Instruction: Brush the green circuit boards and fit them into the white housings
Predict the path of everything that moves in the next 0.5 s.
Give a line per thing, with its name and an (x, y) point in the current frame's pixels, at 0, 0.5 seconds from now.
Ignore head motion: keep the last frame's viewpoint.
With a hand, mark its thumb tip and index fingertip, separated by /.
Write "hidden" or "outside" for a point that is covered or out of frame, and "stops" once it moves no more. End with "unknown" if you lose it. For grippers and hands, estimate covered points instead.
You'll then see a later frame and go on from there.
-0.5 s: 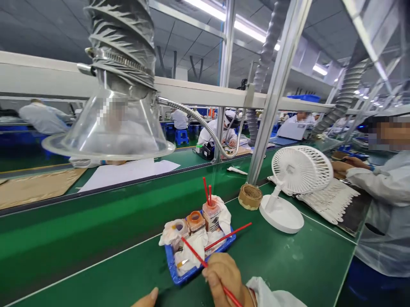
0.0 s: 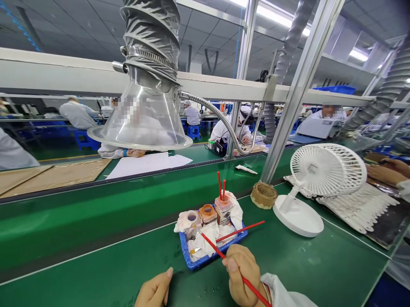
right hand: (233, 261)/(223, 267) (237, 269)/(228, 274)

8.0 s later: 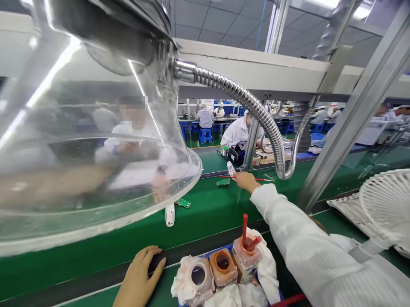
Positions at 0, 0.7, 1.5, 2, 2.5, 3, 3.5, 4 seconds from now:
red-handled brush: (243, 178) (200, 202) (240, 200) (274, 212) hidden hidden hidden hidden
white housing with wired green circuit board: (170, 213) (185, 200) (117, 286) outside outside outside outside outside
left hand: (163, 259)/(162, 252) (187, 211)/(187, 198) (103, 284)/(122, 260) outside unknown
right hand: (235, 183)/(235, 177) (198, 203)/(188, 198) (225, 201)/(226, 194) (268, 219)/(270, 220) unknown

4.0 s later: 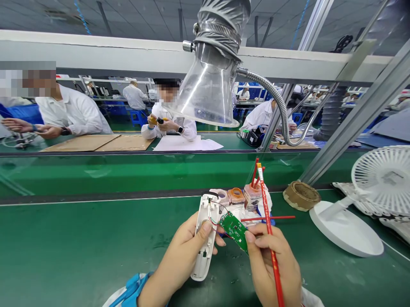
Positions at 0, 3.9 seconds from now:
red-handled brush: (270, 235) (277, 222)
white housing with wired green circuit board: (206, 236) (185, 224)
left hand: (212, 222)/(219, 226) (193, 206)/(197, 200)
right hand: (251, 239)/(254, 246) (317, 223)/(295, 229)

